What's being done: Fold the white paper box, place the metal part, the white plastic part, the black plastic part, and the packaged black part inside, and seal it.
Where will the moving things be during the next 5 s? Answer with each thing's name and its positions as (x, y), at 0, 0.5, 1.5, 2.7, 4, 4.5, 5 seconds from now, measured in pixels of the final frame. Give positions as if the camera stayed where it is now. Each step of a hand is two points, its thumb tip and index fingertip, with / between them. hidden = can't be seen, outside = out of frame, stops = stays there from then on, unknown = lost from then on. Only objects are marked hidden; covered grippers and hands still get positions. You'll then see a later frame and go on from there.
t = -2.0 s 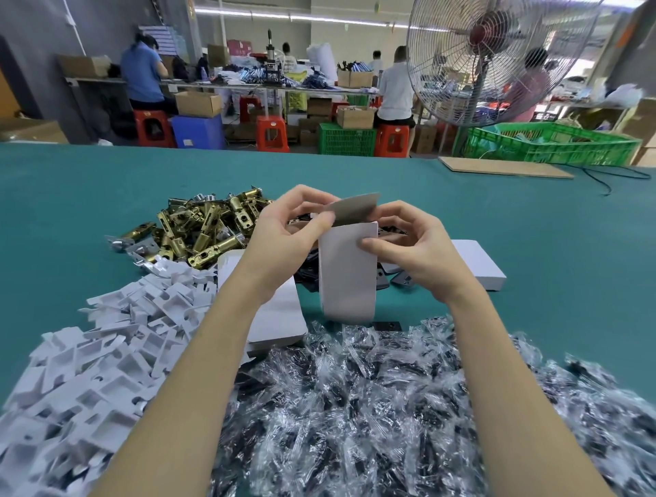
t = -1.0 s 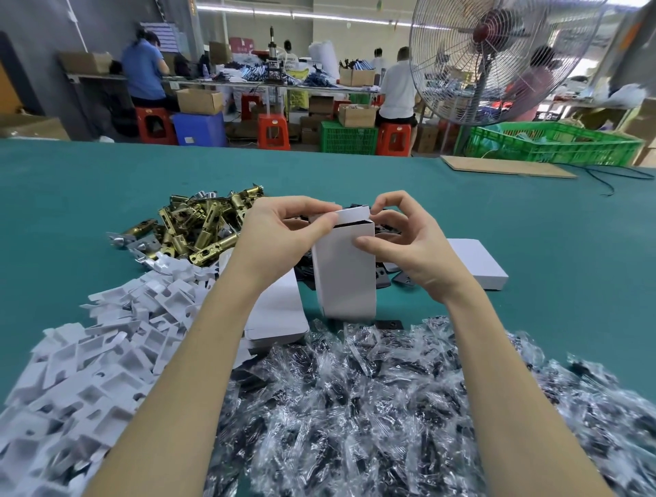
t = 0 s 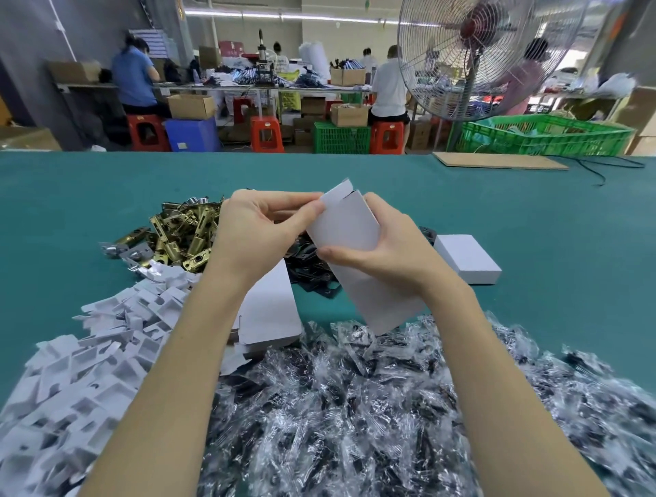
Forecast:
white paper box: (364, 256) (366, 265) (371, 264) (341, 264) (350, 242) (345, 267) (343, 270)
brass metal latch: hidden hidden hidden hidden (236, 221) (359, 176) (347, 224)
left hand: (316, 204)/(322, 196) (320, 215)/(319, 216) (336, 216)/(343, 195) (336, 269)/(331, 236) (312, 282)/(315, 283) (337, 286)/(338, 265) (335, 286)/(331, 266)
right hand: (318, 247)/(345, 223) (320, 265)/(348, 235) (333, 230)/(336, 215) (338, 280)/(343, 275) (233, 223)/(237, 213) (348, 176)/(346, 164) (349, 222)/(336, 205)

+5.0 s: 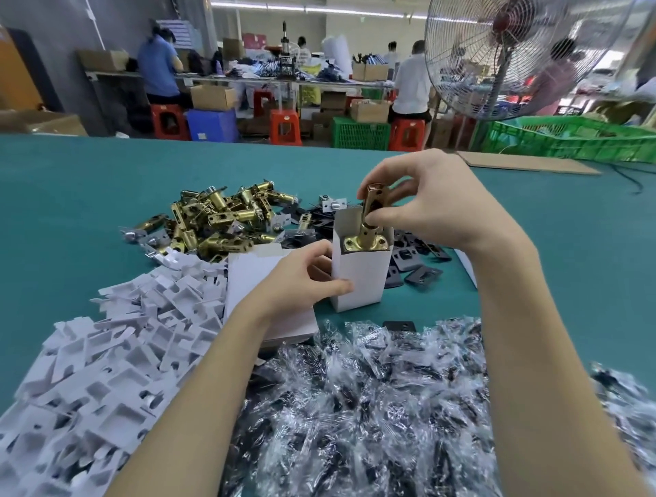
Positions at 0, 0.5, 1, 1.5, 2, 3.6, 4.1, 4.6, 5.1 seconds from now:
white paper box: (361, 268) (360, 273) (361, 274) (368, 267) (371, 274) hidden hidden (370, 288) (371, 275)
brass metal latch: (370, 220) (356, 235) hidden hidden hidden hidden hidden hidden hidden
white plastic part: hidden hidden hidden hidden hidden hidden hidden (299, 236) (390, 235)
black plastic plate: (422, 276) (422, 276) (422, 276) (422, 276) (422, 294) (420, 287) stops
left hand: (352, 284)/(349, 263) (354, 284)/(352, 264) (355, 286)/(355, 266) (355, 294)/(361, 268) (353, 305)/(362, 274) unknown
right hand: (372, 218)/(360, 200) (353, 236)/(340, 231) (361, 240)/(344, 251) (418, 217)/(402, 224) (412, 283)/(418, 269) (205, 305)/(208, 304) (200, 294)/(209, 292) (284, 238)/(287, 225) (392, 225)/(382, 227)

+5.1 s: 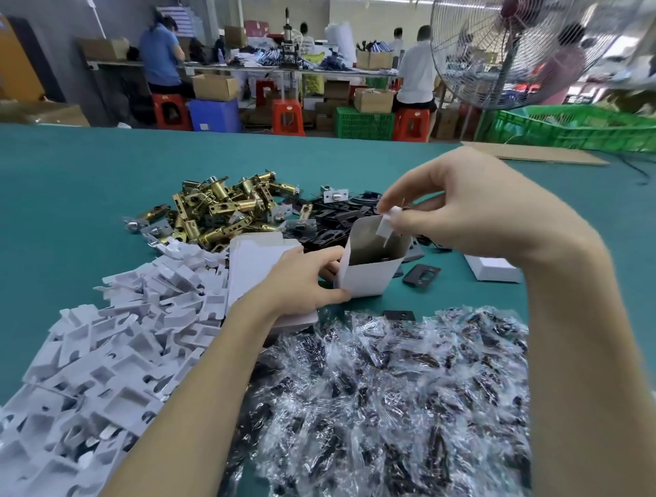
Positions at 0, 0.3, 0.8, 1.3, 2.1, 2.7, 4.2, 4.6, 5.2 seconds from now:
white paper box: (370, 264) (369, 263) (363, 264) (367, 258) (363, 249) (365, 257) stops
black plastic plate: (421, 276) (421, 276) (421, 276) (416, 276) (367, 197) (364, 223) hidden hidden hidden
black part in clear bag: hidden hidden hidden hidden hidden hidden (376, 255) (363, 227) hidden
left hand: (350, 294)/(359, 262) (350, 291)/(359, 260) (351, 285)/(356, 262) (351, 285)/(353, 259) (350, 269)/(344, 256) (349, 272)/(347, 259) (351, 274)/(348, 261) (348, 276)/(347, 261) (347, 288)/(352, 257)
right hand: (391, 213)/(380, 216) (372, 200)/(381, 207) (358, 233)/(343, 240) (416, 272)/(418, 263) (378, 186)/(366, 185) (381, 212)/(360, 215) (371, 238)/(382, 238) (370, 220)/(370, 221) (390, 291)/(382, 261)

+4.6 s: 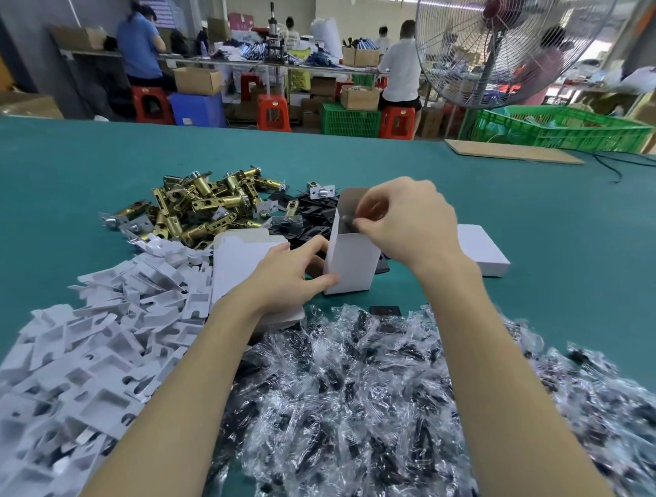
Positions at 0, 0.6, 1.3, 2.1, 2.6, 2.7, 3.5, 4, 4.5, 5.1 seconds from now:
white paper box: (352, 256) (355, 253) (359, 227) (377, 198) (370, 205) (373, 207) (345, 227) (354, 228) (348, 235) (366, 243)
left hand: (335, 272)/(334, 258) (334, 284)/(339, 253) (335, 262)/(340, 237) (343, 223)/(348, 231) (344, 212)/(350, 222) (349, 219)/(351, 220) (335, 205)/(346, 219) (347, 190)/(361, 214) (373, 270)/(371, 251) (380, 277)/(378, 256)
right hand: (357, 216)/(357, 217) (377, 286)/(368, 257) (358, 260)/(352, 245) (361, 215)/(350, 218) (357, 232)/(353, 233) (359, 236)/(350, 232) (376, 187)/(345, 222) (368, 199)/(348, 221) (368, 186)/(350, 177) (359, 211)/(355, 198)

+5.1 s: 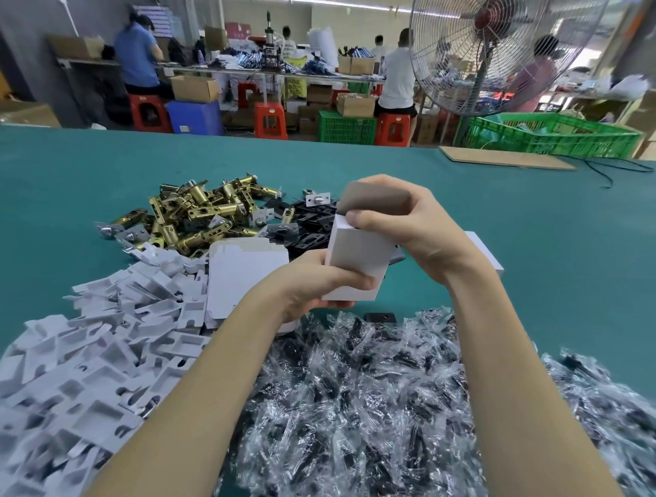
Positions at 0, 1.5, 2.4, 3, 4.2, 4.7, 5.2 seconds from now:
white paper box: (360, 251) (344, 255) (355, 227) (347, 222) (346, 217) (373, 222) (373, 223)
left hand: (374, 285)/(372, 264) (368, 291)/(364, 273) (343, 243)/(345, 244) (312, 218)/(319, 220) (317, 207)/(321, 206) (344, 216)/(347, 208) (344, 215)/(347, 209)
right hand: (353, 220)/(349, 208) (354, 196)/(330, 192) (385, 190)/(367, 182) (375, 212)/(364, 199) (378, 200)/(376, 183) (400, 209)/(389, 214) (401, 209)/(389, 211)

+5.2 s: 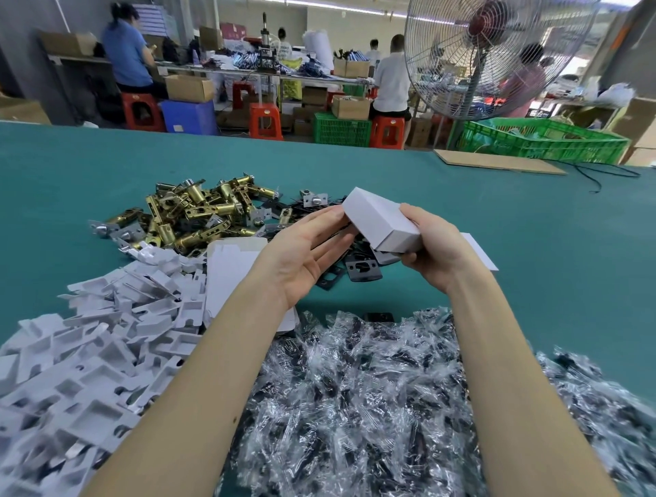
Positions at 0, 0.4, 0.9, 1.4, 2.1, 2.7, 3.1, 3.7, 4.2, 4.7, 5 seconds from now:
white paper box: (380, 220) (372, 225) (415, 212) (471, 240) (483, 247) stops
white paper box: (230, 271) (230, 271) (230, 271) (230, 271) (230, 271) (261, 293) (274, 293) (338, 227) (363, 221) (360, 209) (360, 214)
left hand: (344, 215)/(346, 209) (330, 216)/(334, 214) (311, 211)/(313, 217) (322, 223)/(335, 232) (321, 226)/(335, 234) (301, 237)/(288, 228) (306, 239)/(296, 224) (371, 244)/(322, 205) (379, 273)/(334, 195) (374, 241)/(350, 209) (379, 235)/(356, 213)
right hand: (399, 209)/(388, 212) (387, 207)/(388, 192) (405, 224)/(438, 211) (460, 257)/(506, 247) (422, 207)/(435, 193) (303, 289)/(306, 271) (308, 261)/(312, 255) (361, 227)/(358, 213) (386, 213)/(378, 211) (389, 177)/(409, 167) (354, 216)/(388, 185)

